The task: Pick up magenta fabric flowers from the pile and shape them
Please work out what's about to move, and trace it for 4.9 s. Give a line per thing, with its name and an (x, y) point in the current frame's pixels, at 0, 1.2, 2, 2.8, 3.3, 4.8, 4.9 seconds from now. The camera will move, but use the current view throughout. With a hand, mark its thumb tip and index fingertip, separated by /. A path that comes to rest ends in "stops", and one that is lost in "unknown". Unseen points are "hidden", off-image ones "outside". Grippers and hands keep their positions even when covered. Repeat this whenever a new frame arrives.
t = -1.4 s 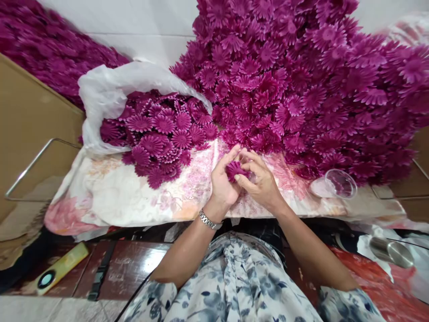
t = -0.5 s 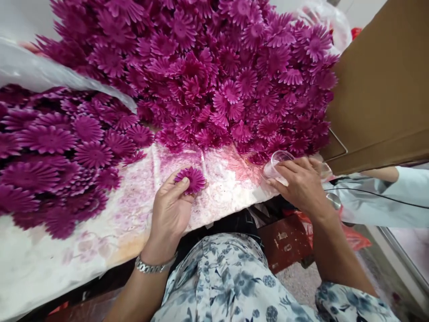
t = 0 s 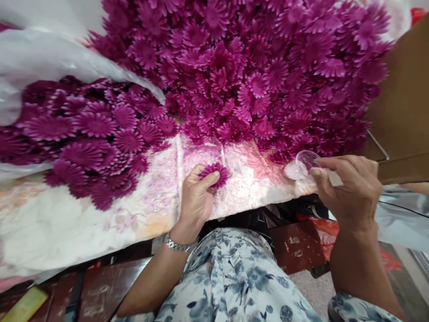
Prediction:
stack of magenta fabric flowers: (214, 175) (205, 181) (195, 178) (197, 174) (192, 162) (190, 154) (191, 155)
left hand: (221, 173)/(209, 173) (207, 180)/(208, 174) (195, 178)/(193, 175) (198, 174)/(198, 173) (190, 160)/(190, 161) (184, 155)/(189, 162) (185, 155)/(190, 163)
right hand: (306, 171)/(311, 167) (216, 173)/(211, 179) (220, 173)/(222, 173) (204, 172)/(204, 169) (229, 138)/(226, 135) (223, 144)/(221, 135) (204, 154)/(204, 147)

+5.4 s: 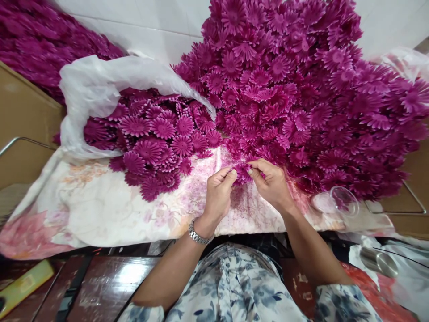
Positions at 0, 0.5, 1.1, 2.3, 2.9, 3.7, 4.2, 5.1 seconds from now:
stack of magenta fabric flowers: (242, 172) (239, 172) (236, 172) (239, 176) (239, 175) (239, 173) (238, 176) (234, 178)
right hand: (250, 170)/(245, 169) (262, 166)/(255, 164) (263, 163)/(264, 157) (244, 169)/(246, 174) (243, 169)/(242, 171) (256, 161)/(250, 163) (239, 170)/(239, 174) (237, 174)/(243, 178)

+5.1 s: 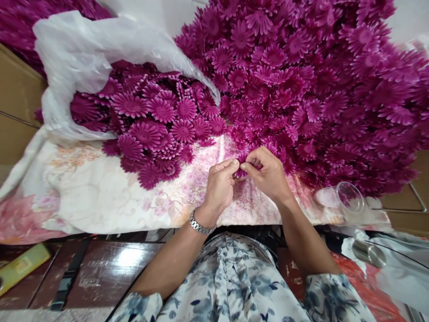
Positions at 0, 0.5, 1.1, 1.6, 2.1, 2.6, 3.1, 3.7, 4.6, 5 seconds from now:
stack of magenta fabric flowers: (241, 168) (244, 164) (244, 166) (248, 166) (245, 165) (246, 160) (247, 165) (244, 169) (246, 164) (249, 164)
right hand: (244, 164)/(249, 169) (253, 158)/(247, 156) (246, 162)/(246, 162) (259, 157)/(254, 161) (247, 161)/(250, 163) (279, 146)/(280, 140) (252, 159)/(250, 163) (249, 164)/(251, 160) (245, 164)/(249, 164) (290, 144)/(291, 137)

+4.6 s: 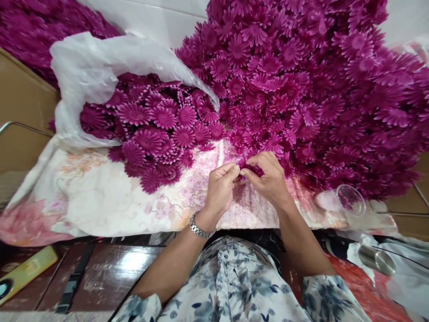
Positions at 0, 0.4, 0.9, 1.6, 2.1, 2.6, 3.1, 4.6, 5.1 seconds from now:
left hand: (245, 167)/(241, 174) (245, 166)/(241, 171) (244, 168)/(242, 170) (247, 167)/(243, 166) (247, 166)/(243, 171) (248, 168)/(241, 180) (244, 167)/(241, 173) (246, 172)/(244, 182) (244, 170)/(241, 173)
right hand: (242, 168)/(246, 168) (285, 148)/(287, 141) (245, 166)/(245, 167) (252, 165)/(246, 166) (290, 148)/(287, 141) (247, 165)/(246, 169) (281, 149)/(288, 137) (250, 167)/(251, 174) (289, 148)/(289, 138)

